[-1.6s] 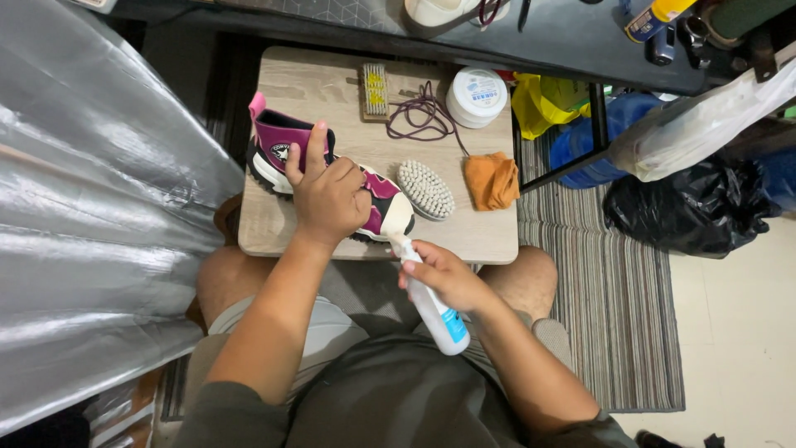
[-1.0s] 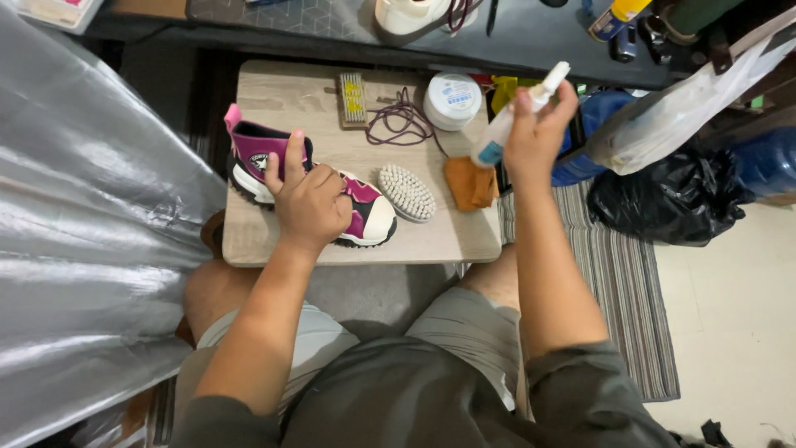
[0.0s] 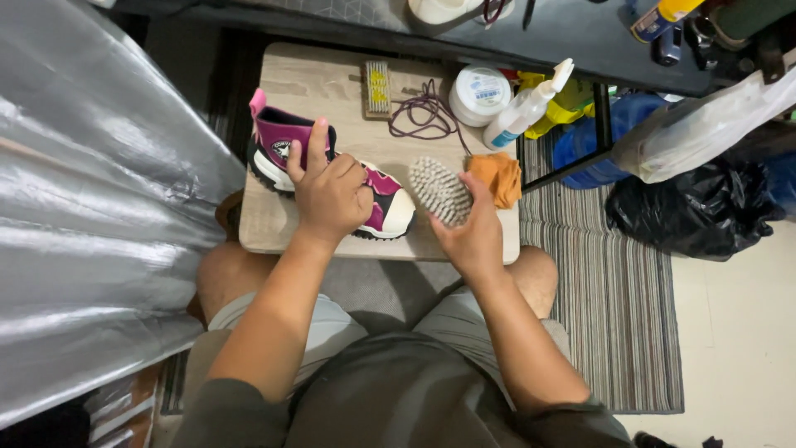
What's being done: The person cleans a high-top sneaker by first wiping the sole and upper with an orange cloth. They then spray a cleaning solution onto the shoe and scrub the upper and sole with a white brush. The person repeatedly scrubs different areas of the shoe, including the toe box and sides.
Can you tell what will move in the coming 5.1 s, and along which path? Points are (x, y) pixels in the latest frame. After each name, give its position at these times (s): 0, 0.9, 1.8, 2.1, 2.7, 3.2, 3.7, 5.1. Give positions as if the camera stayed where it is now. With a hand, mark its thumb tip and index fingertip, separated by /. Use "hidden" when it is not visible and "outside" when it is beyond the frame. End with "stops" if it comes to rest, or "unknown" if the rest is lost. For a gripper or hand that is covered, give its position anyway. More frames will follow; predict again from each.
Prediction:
white oval scrub brush: (439, 190) (383, 244) (387, 234) (408, 208) (401, 209) (425, 193) (428, 194) (406, 229)
right hand: (427, 220)/(464, 174) (377, 289)/(359, 248) (362, 274)/(360, 236) (382, 233)/(386, 185) (371, 241)/(400, 194) (417, 189)/(418, 163) (408, 198)/(423, 171) (377, 271)/(383, 230)

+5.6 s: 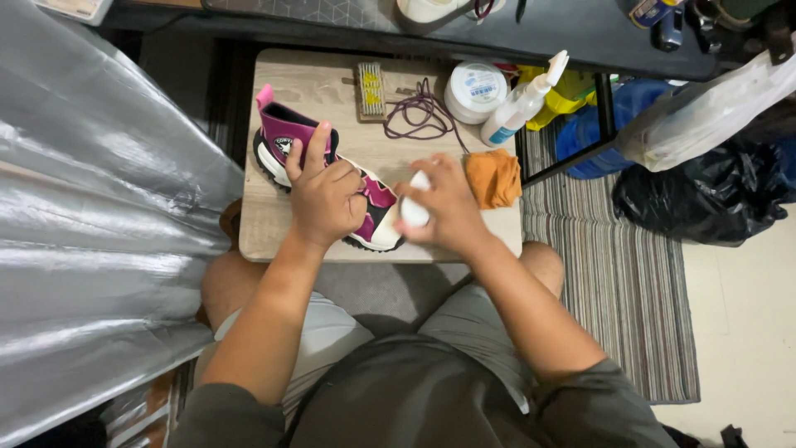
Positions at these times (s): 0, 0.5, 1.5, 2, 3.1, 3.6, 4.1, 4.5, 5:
white oval scrub brush: (417, 200) (404, 201) (375, 256) (381, 246) (401, 202) (392, 223) (388, 232) (420, 185) (409, 195)
right hand: (390, 230)/(393, 188) (373, 231)/(372, 199) (356, 298)/(357, 278) (370, 289)/(362, 260) (372, 247)/(369, 197) (368, 271)/(364, 228) (366, 278)/(358, 243) (401, 207)/(399, 167) (382, 218)/(388, 179)

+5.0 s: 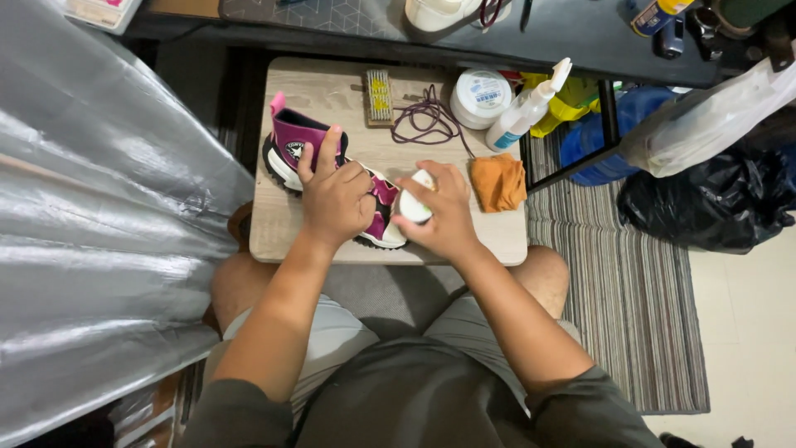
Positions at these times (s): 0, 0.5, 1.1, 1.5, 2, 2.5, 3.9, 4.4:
magenta high-top sneaker: (332, 178) (333, 179) (335, 181) (335, 187) (339, 178) (356, 178) (375, 173) (370, 173)
white oval scrub brush: (417, 197) (402, 230) (393, 269) (451, 235) (444, 245) (421, 276) (424, 209) (439, 198)
left hand: (360, 189)/(365, 188) (362, 191)/(364, 187) (363, 190)/(366, 188) (288, 169)/(225, 143) (322, 146)/(282, 136) (346, 134)/(309, 120) (403, 150)/(359, 113) (397, 148)/(355, 110)
right hand: (390, 220)/(396, 181) (373, 271)/(367, 235) (372, 306)/(362, 265) (483, 227)/(453, 195) (482, 224)/(427, 207) (446, 256)/(405, 235) (401, 228)/(410, 181) (422, 206)/(437, 174)

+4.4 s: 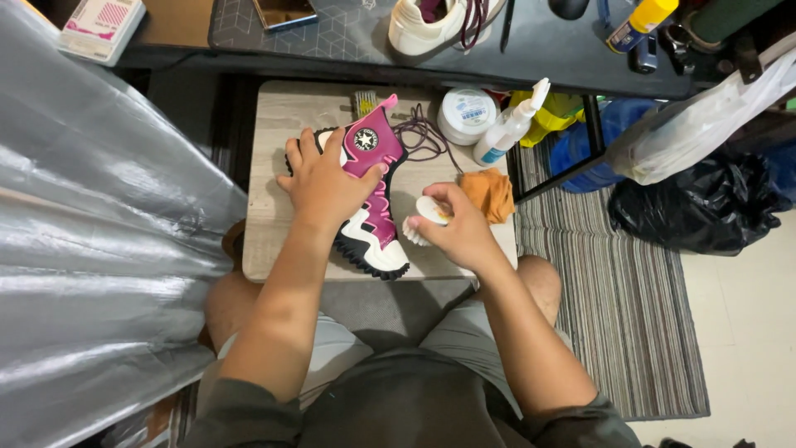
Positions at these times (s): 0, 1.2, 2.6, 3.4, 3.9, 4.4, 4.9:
magenta high-top sneaker: (359, 193) (362, 196) (362, 199) (360, 198) (339, 216) (341, 231) (330, 225)
white oval scrub brush: (428, 215) (412, 244) (429, 259) (405, 244) (414, 269) (414, 257) (415, 265)
left hand: (385, 168)/(342, 132) (385, 173)/(344, 137) (383, 175)/(346, 139) (380, 175)/(343, 139) (341, 190)/(303, 153) (321, 234)/(309, 205) (355, 250)/(370, 243)
right hand: (411, 224)/(425, 192) (383, 271)/(401, 225) (400, 280)/(418, 238) (373, 265)/(391, 225) (389, 290)/(405, 247) (387, 280)/(407, 233) (405, 280)/(417, 241)

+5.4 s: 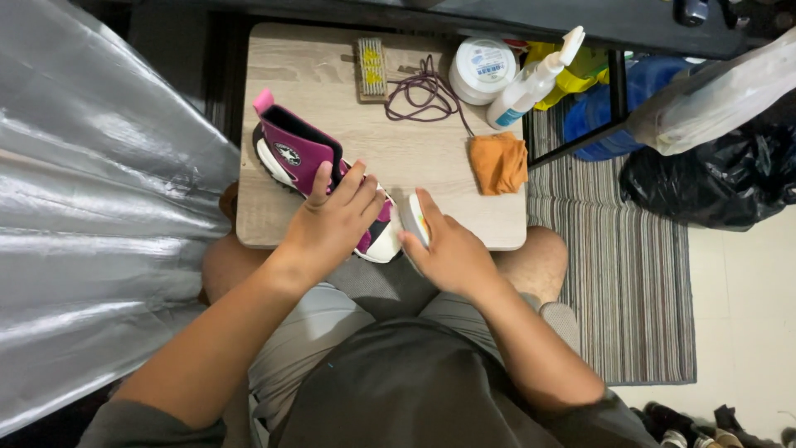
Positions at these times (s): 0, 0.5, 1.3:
magenta high-top sneaker: (326, 184) (314, 196) (315, 197)
white oval scrub brush: (417, 221) (418, 246) (419, 242)
left hand: (357, 210)/(378, 196) (361, 241)/(366, 183) (364, 251)/(373, 180)
right hand: (401, 234)/(419, 191) (406, 272)/(435, 212) (404, 261)/(428, 209)

